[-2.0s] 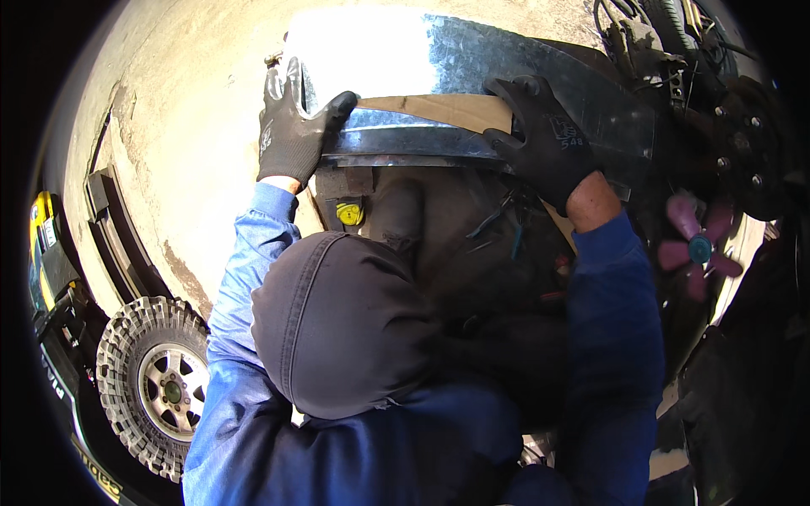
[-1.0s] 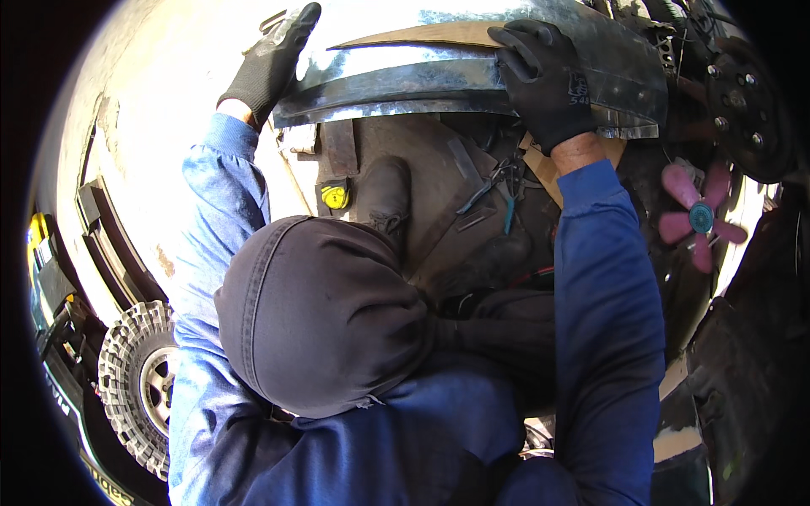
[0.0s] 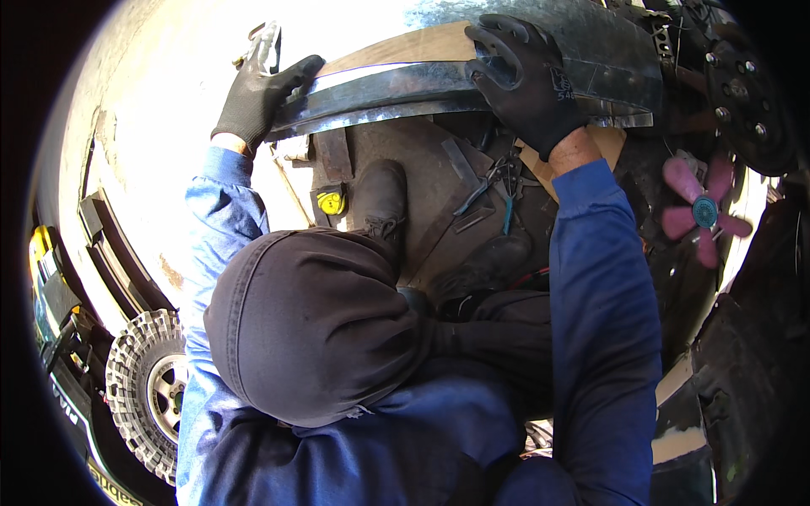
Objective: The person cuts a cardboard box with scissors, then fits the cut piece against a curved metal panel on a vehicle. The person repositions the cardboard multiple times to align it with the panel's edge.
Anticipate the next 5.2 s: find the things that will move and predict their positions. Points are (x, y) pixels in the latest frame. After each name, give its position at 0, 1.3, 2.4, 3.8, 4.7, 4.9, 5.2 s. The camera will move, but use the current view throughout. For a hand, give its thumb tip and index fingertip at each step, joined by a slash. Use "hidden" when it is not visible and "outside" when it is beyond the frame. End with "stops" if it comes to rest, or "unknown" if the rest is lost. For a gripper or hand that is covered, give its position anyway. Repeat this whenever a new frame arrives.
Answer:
tapered brown cardboard strip: (413, 47) (414, 51) (417, 53) (397, 43) stops
left hand: (310, 85)/(277, 28) (322, 72)/(283, 29) (315, 81)/(292, 26) (304, 81)/(282, 20) (299, 84)/(277, 27) stops
right hand: (478, 68)/(467, 28) (466, 52)/(475, 29) (473, 53)/(483, 31) (452, 53)/(450, 22) (475, 66)/(444, 28) (458, 72)/(435, 27) (459, 73)/(433, 27)

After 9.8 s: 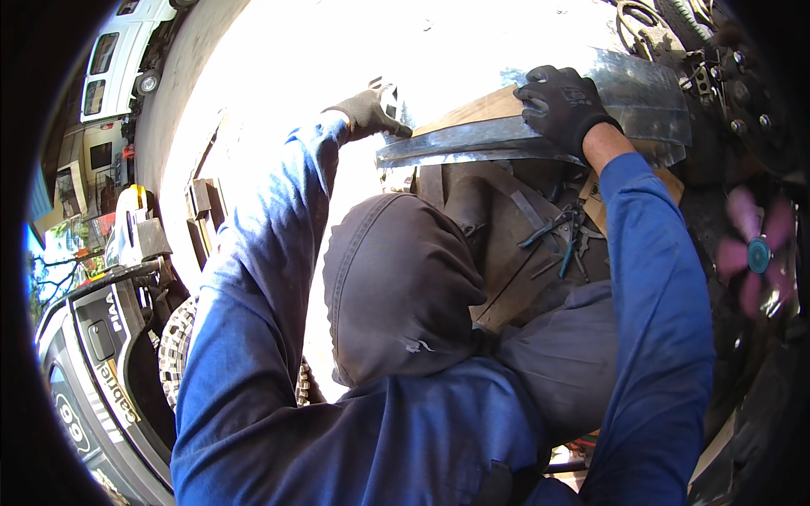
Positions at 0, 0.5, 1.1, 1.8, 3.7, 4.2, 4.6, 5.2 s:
left hand: (407, 134)/(395, 89) (410, 137)/(392, 89) (410, 134)/(393, 100) (408, 135)/(394, 119) (408, 137)/(398, 108) (406, 134)/(394, 116) (408, 132)/(393, 115) (408, 134)/(397, 124)
right hand: (528, 113)/(524, 91) (531, 112)/(527, 92) (535, 114)/(528, 94) (537, 117)/(528, 93) (539, 119)/(521, 97) (542, 117)/(524, 94) stops

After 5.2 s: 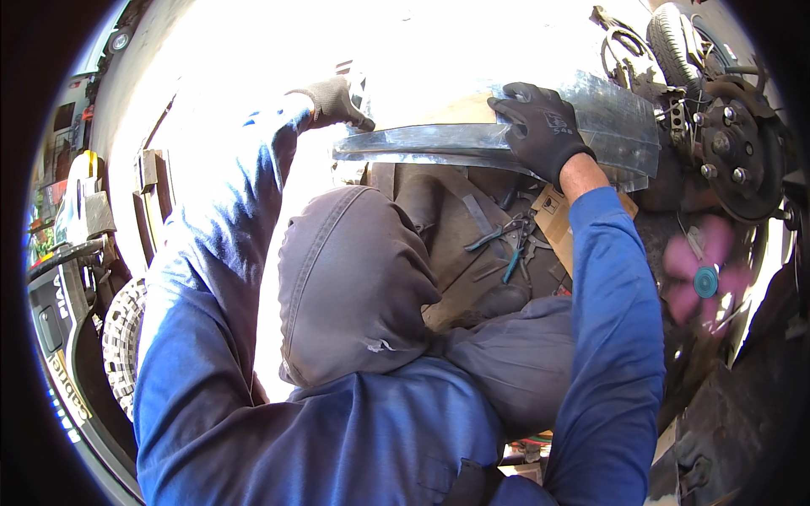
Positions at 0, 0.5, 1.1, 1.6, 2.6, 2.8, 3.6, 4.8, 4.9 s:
left hand: (369, 126)/(358, 114) (372, 126)/(353, 115) (364, 127)/(351, 108) (362, 128)/(350, 110) (367, 126)/(353, 109) (366, 127)/(354, 112) (366, 128)/(352, 114) (359, 126)/(351, 99) (360, 125)/(353, 99)

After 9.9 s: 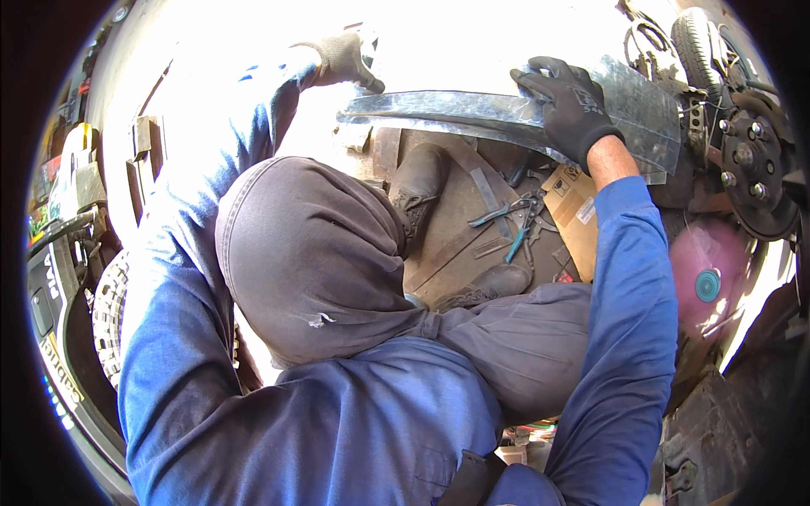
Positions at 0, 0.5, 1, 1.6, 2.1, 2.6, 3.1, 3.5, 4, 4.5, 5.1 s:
tapered brown cardboard strip: (471, 81) (470, 80) (469, 78) (467, 72) (464, 73) (488, 66) (489, 79) (490, 76) (497, 71) stops
left hand: (379, 89)/(363, 71) (373, 88)/(360, 68) (377, 89)/(359, 73) (378, 88)/(360, 72) (381, 80)/(376, 40) (466, 114)/(493, 67) (465, 124)/(489, 87) (463, 121)/(486, 92) (464, 108)/(485, 95) (463, 113)/(499, 92) (459, 116)/(496, 88)
right hand: (552, 96)/(519, 74) (522, 94)/(524, 77) (502, 85)/(522, 72) (467, 83)/(520, 73) (472, 80)/(518, 70) (484, 81)/(520, 69) (514, 101)/(528, 76) (589, 143)/(593, 124) (536, 256)/(546, 254) (520, 245)/(527, 242) (512, 237)/(519, 235)

